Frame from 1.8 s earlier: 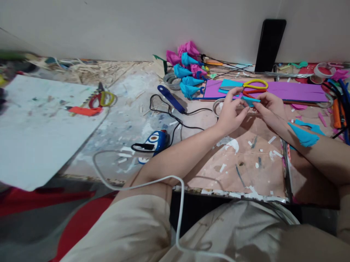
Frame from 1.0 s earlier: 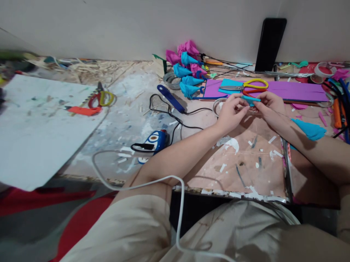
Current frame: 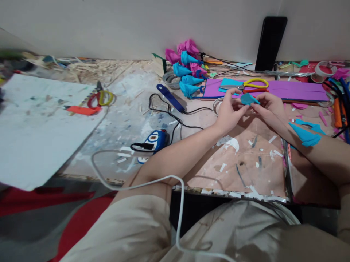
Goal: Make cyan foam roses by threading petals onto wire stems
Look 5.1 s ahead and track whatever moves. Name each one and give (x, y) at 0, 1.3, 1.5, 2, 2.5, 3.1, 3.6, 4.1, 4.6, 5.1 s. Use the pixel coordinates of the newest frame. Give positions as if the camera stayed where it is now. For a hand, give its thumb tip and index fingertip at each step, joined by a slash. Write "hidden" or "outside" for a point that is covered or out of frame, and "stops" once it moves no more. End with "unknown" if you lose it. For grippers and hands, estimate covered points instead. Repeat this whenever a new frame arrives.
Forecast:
cyan foam rose on wire stem: (306, 135) (302, 137) (302, 136) (302, 137) (300, 139) (315, 128) (320, 122) (320, 120) (324, 117) (326, 117)
left hand: (250, 106)/(241, 94) (247, 108)/(242, 98) (248, 109)/(243, 99) (246, 108)/(242, 99) (245, 105)/(241, 98) (246, 107)/(243, 106) (249, 108)/(251, 103) stops

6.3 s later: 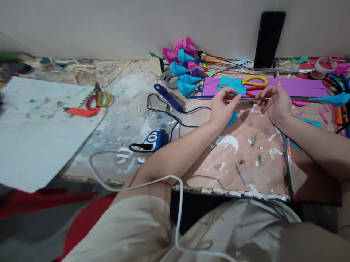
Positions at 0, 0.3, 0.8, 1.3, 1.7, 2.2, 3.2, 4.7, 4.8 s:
cyan foam rose on wire stem: (335, 100) (337, 93) (327, 95) (328, 113) (328, 115) (341, 88) (311, 77) (319, 72) (320, 72)
cyan foam petal: (236, 90) (239, 95) (250, 108) (247, 107) (244, 104) (244, 100) (244, 100) (248, 108) (249, 108)
left hand: (242, 94)/(235, 93) (232, 89)/(231, 98) (246, 105)/(243, 112) (254, 114)/(244, 114) (250, 109)/(242, 111) (247, 103)/(239, 106) (248, 103)/(241, 96) stops
right hand: (278, 76)/(264, 96) (262, 85)/(264, 96) (253, 99)/(253, 104) (248, 107)/(250, 112) (250, 104)/(250, 115) (258, 89)/(256, 102) (253, 94)/(263, 93) (253, 96)/(254, 98) (252, 96)/(254, 98)

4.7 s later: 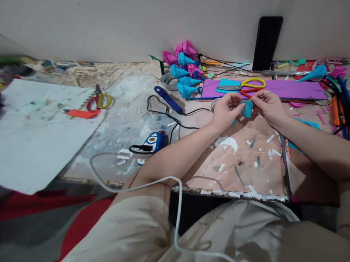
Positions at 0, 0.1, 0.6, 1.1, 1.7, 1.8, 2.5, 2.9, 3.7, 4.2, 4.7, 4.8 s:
cyan foam rose on wire stem: (315, 74) (316, 74) (318, 77) (319, 74) (317, 74) (316, 73) (313, 69) (313, 69) (312, 65) (312, 61) stops
cyan foam petal: (247, 109) (247, 109) (247, 111) (248, 113) (248, 112) (248, 113) (248, 116) stops
left hand: (244, 105)/(241, 100) (244, 105)/(240, 100) (246, 105)/(240, 101) (247, 104)/(240, 103) (245, 101)/(238, 102) (243, 99)/(238, 100) (248, 110)/(241, 106) (247, 109)/(240, 106) (244, 115)/(241, 108) (244, 115)/(243, 109) stops
right hand: (251, 98)/(253, 99) (251, 97)/(253, 99) (245, 104)/(253, 101) (244, 105)/(252, 102) (245, 105)/(253, 101) (244, 106)/(253, 102) (243, 107)/(251, 104) (243, 109)/(251, 106) stops

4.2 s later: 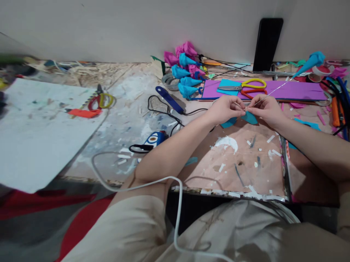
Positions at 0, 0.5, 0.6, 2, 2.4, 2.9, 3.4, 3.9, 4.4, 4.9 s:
cyan foam rose on wire stem: (312, 63) (313, 63) (313, 64) (314, 70) (316, 72) (316, 76) stops

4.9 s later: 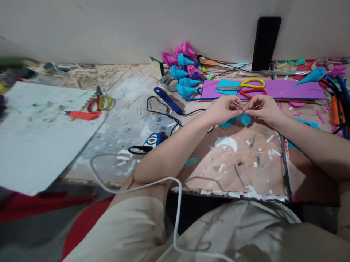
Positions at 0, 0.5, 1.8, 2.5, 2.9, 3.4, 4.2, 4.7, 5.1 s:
cyan foam rose on wire stem: (313, 76) (314, 75) (313, 80) (314, 83) (310, 86) (312, 88) (321, 92) (293, 61) (248, 63)
cyan foam petal: (245, 119) (245, 118) (245, 116) (244, 113) (241, 110) (238, 105) (229, 95) (230, 91) (234, 96)
left hand: (243, 114)/(241, 110) (242, 117)/(241, 109) (241, 118)/(241, 110) (241, 117)/(240, 109) (241, 114)/(242, 107) (234, 108)/(238, 103) (225, 101)/(228, 95) (229, 95)/(230, 92) (234, 100)/(234, 94)
right hand: (242, 115)/(250, 109) (243, 115)/(252, 108) (243, 113)/(250, 106) (248, 96)/(253, 101) (257, 91)/(254, 102) (265, 76)/(260, 97) (265, 78)/(266, 92) (249, 94)/(259, 91) (247, 98)/(251, 92)

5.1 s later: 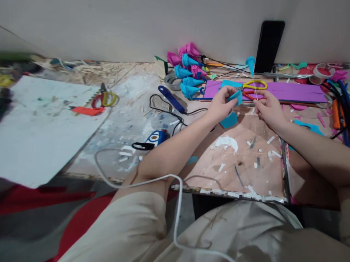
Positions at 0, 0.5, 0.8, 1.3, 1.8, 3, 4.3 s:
cyan foam rose on wire stem: (251, 65) (252, 79) stops
cyan foam petal: (236, 97) (240, 110) (247, 114) (246, 112) (246, 110) (247, 114) (250, 103)
left hand: (236, 101)/(236, 95) (240, 113)/(244, 110) (243, 116)/(248, 120) (240, 112)/(247, 115) (242, 112)/(249, 112) (247, 115)/(250, 117) (249, 108)/(248, 105)
right hand: (249, 100)/(253, 94) (252, 110)/(251, 109) (253, 113)/(249, 110) (255, 105)/(250, 108) (251, 108)/(249, 106) (251, 111)/(252, 109) (249, 107)/(257, 104)

